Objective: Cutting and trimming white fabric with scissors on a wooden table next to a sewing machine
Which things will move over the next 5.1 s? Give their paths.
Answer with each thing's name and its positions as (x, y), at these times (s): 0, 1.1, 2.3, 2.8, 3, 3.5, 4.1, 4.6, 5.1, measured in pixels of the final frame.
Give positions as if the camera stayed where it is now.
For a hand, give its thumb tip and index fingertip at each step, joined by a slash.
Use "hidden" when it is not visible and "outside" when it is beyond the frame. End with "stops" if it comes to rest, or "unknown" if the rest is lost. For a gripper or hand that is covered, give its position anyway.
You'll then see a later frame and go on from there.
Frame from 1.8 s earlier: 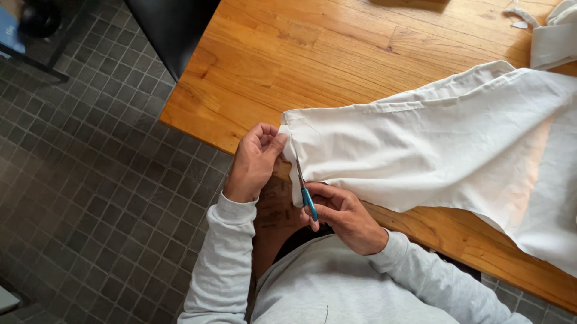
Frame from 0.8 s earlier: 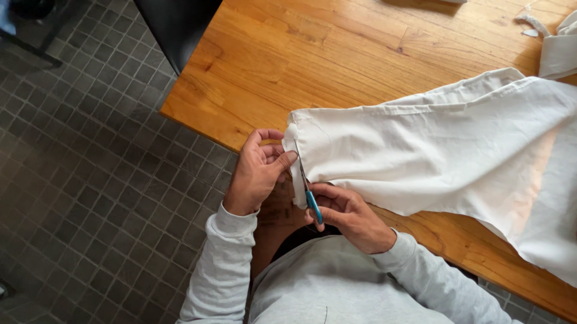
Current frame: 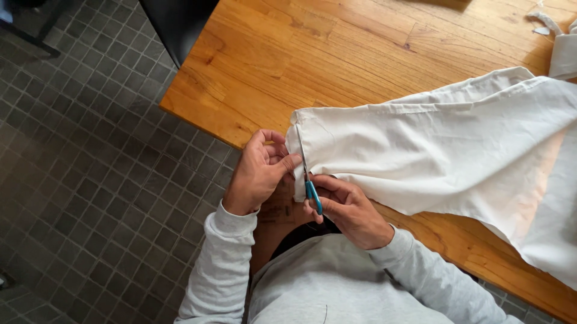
blue-handled scissors: (307, 178) (310, 176) (329, 212) (403, 212) (436, 206) (426, 165) (380, 128) (385, 124) (342, 127)
large white fabric piece: (463, 157) (462, 159) (494, 139) stops
long white fabric strip: (298, 176) (299, 174) (257, 166) (294, 95) (308, 68) outside stops
left hand: (298, 155)/(283, 140) (296, 140)/(296, 143) (225, 91)/(219, 96) unknown
right hand: (312, 202)/(302, 178) (315, 200)/(305, 177) (348, 240)/(323, 218) (407, 240)/(393, 203) (433, 238)/(424, 202) (424, 196)/(417, 162) (378, 152)/(374, 124) (395, 151)/(390, 117) (367, 148)/(352, 120)

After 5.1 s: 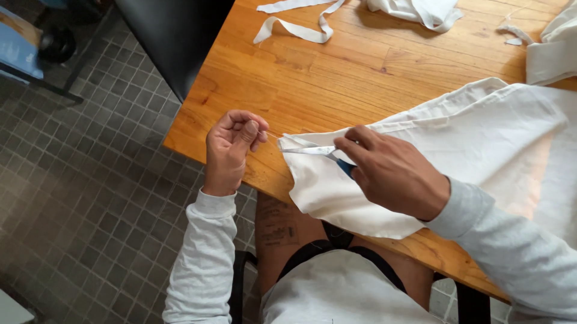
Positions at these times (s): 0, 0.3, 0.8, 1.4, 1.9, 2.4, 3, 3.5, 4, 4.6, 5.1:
blue-handled scissors: (330, 154) (300, 140) (321, 129) (411, 119) (496, 95) (462, 129) (405, 185) (376, 253) (431, 214) (420, 239) (411, 258)
large white fabric piece: (462, 153) (462, 153) (462, 153) (440, 169) (443, 174) (429, 124) (423, 120) (426, 132) (449, 128) (483, 116) (495, 125)
short white thread: (271, 136) (267, 128) (258, 113) (242, 66) stops
left hand: (255, 121)/(255, 124) (262, 129)/(262, 128) (234, 92)/(237, 95) (326, 133)/(327, 132) (291, 156)/(288, 165) (338, 210)/(334, 213) (340, 188)/(348, 177) (346, 220)/(351, 218) (374, 186)/(379, 176) (407, 201)/(385, 151) (400, 224)/(375, 160)
right hand: (356, 171)/(338, 147) (327, 148)/(314, 141) (356, 139)/(333, 127) (403, 133)/(398, 117) (487, 108)/(495, 98) unknown

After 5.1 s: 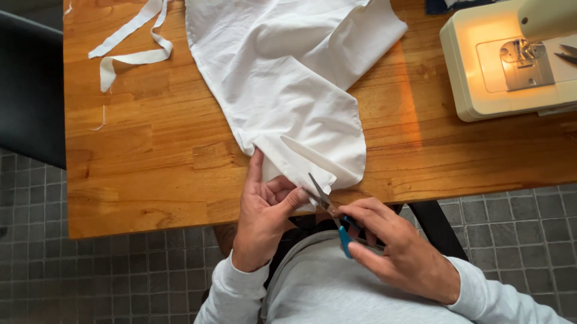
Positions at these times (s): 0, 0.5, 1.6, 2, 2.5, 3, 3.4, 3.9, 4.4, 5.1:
blue-handled scissors: (334, 214) (334, 226) (342, 221) (344, 225) (339, 225) (342, 225) (341, 222) (340, 219) (343, 222) (336, 227)
large white fabric piece: (287, 72) (291, 78) (293, 77) (292, 78) stops
left hand: (305, 191)/(264, 143) (309, 206)/(266, 158) (318, 207)/(270, 161) (316, 210)/(268, 165) (316, 214)/(269, 170) (316, 213)/(266, 170) (320, 215)/(271, 173) (323, 218)/(276, 174) (310, 210)/(280, 174) (310, 210)/(280, 174)
right hand: (350, 245)/(338, 208) (352, 263)/(336, 225) (363, 252)/(343, 221) (364, 256)/(346, 227) (359, 258)/(341, 224) (362, 257)/(344, 225) (362, 254)/(344, 222) (360, 251)/(343, 217) (359, 258)/(342, 221) (356, 260)/(334, 225)

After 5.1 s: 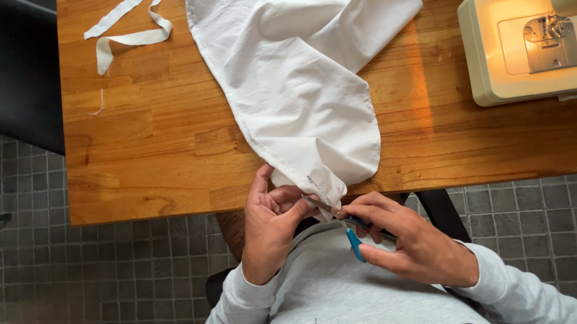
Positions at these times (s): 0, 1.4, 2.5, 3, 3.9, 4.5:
blue-handled scissors: (340, 215) (342, 215) (341, 213) (342, 212) (337, 206) (335, 203)
right hand: (361, 248)/(339, 213) (363, 242)/(339, 215) (362, 241)/(337, 214) (365, 238)/(340, 211) (360, 236)/(335, 207) (356, 235)/(335, 205)

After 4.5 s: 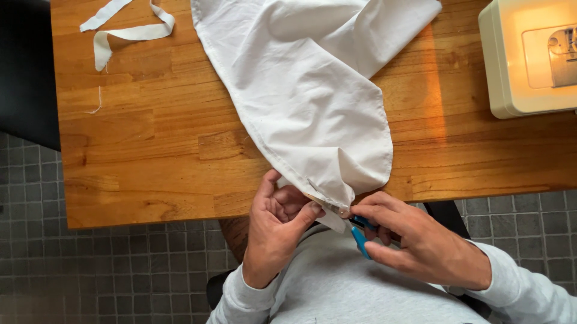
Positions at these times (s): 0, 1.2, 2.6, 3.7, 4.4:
blue-handled scissors: (345, 213) (351, 214) (348, 229) (343, 235) (338, 233)
large white fabric piece: (307, 67) (308, 66) (306, 73) (303, 86) (303, 87)
left hand: (320, 205)/(296, 170) (315, 201)/(288, 168) (314, 198)/(292, 166) (316, 217)/(295, 184) (313, 222)/(295, 191)
right hand: (366, 247)/(345, 215) (374, 246)/(350, 216) (369, 258)/(343, 235) (361, 264)/(338, 242) (357, 261)/(335, 240)

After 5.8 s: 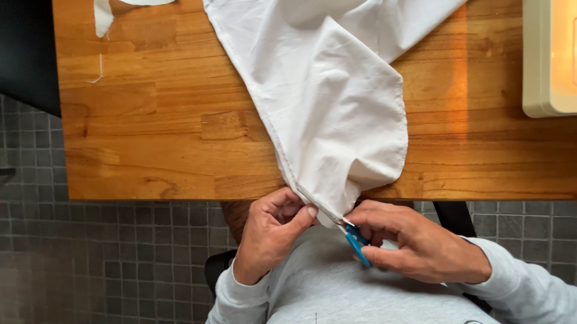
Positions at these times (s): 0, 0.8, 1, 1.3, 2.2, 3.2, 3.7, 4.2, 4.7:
blue-handled scissors: (342, 223) (345, 219) (341, 216) (343, 216) (345, 214) (344, 208) (347, 209) (347, 207) (352, 208)
left hand: (317, 210)/(316, 208) (312, 200)/(313, 195) (314, 202)/(313, 195) (314, 202)/(313, 197) (313, 197)/(314, 193) (316, 196)/(319, 197) (320, 198)/(319, 198) (327, 201)/(327, 198) (316, 193)/(318, 187)
right hand: (357, 252)/(337, 232) (364, 248)/(342, 227) (360, 247)/(340, 223) (362, 245)/(338, 221) (366, 245)/(341, 219) (363, 243)/(340, 212) (368, 242)/(344, 211) (367, 241)/(343, 210) (373, 240)/(348, 210)

